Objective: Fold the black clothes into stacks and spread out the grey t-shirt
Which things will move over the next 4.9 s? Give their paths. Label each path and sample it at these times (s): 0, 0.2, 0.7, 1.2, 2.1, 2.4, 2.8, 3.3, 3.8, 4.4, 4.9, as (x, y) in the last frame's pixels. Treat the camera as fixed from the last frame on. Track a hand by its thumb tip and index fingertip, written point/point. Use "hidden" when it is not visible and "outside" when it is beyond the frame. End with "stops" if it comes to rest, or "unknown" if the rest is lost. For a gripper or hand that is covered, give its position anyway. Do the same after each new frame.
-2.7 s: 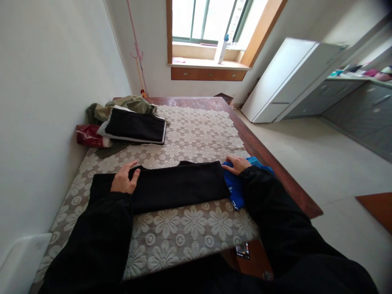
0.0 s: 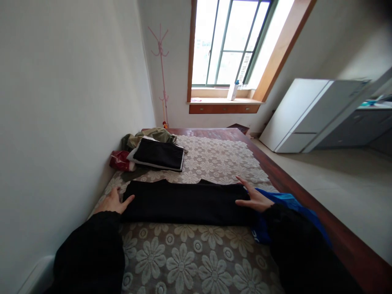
plain black garment: (187, 203) (187, 201) (168, 200) (161, 194) (155, 200) (168, 196) (156, 190) (223, 197) (286, 219) (288, 212) (278, 197)
blue garment: (285, 208) (285, 208) (285, 208) (285, 208) (285, 208) (285, 208) (285, 208) (285, 208) (285, 208) (285, 208) (264, 214)
right hand: (237, 198)/(236, 177) (237, 196)/(235, 175) (169, 169)/(158, 160) (127, 192)/(124, 185) (175, 200)/(180, 188) (180, 190)/(183, 181) (183, 206)/(184, 201) (256, 204)/(244, 197) (308, 215)/(306, 211) (310, 219)/(314, 213) (297, 196)/(302, 188)

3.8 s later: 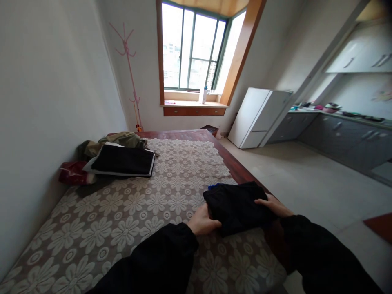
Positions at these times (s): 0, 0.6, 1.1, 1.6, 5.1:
plain black garment: (239, 207) (242, 203) (236, 190) (225, 174) (228, 175)
blue garment: (212, 188) (212, 188) (233, 218) (225, 192) (220, 193)
right hand: (255, 200)/(255, 197) (257, 202)/(261, 198) (248, 185)/(251, 178) (237, 173)/(242, 160) outside

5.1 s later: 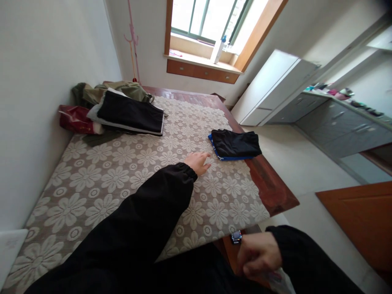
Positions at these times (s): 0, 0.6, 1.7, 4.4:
black printed t-shirt: (131, 113) (131, 113) (173, 154) (175, 159)
left hand: (210, 165)/(211, 158) (159, 152)/(162, 148) (196, 167)/(195, 160) (148, 157)/(149, 152)
right hand: (245, 271)/(244, 276) (183, 149)/(183, 149) (200, 141)/(192, 136) unknown

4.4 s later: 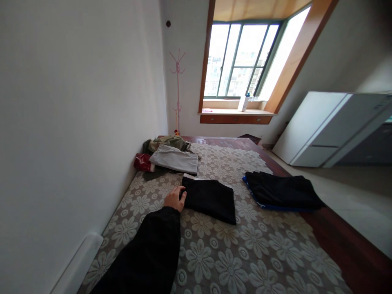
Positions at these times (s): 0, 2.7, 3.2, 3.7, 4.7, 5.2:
black printed t-shirt: (209, 198) (209, 198) (209, 198) (209, 198) (205, 193) (222, 203)
left hand: (184, 194)/(185, 189) (185, 193)/(185, 190) (182, 193)/(183, 188) (176, 196)/(180, 191) (187, 197)/(184, 187) (177, 204)/(179, 195)

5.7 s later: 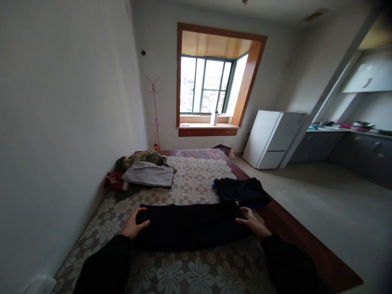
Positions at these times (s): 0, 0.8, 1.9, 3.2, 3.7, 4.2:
black printed t-shirt: (191, 225) (178, 210) (177, 237) (179, 241) (181, 241) (180, 238)
left hand: (149, 222)/(147, 212) (140, 199)/(145, 193) (108, 279)/(117, 269) (105, 257)/(115, 250) (145, 205)/(143, 205) (145, 193)/(145, 189)
right hand: (238, 218)/(237, 206) (215, 198)/(209, 194) (245, 254)/(237, 252) (260, 246)/(250, 243) (211, 202)/(210, 200) (212, 195)/(210, 191)

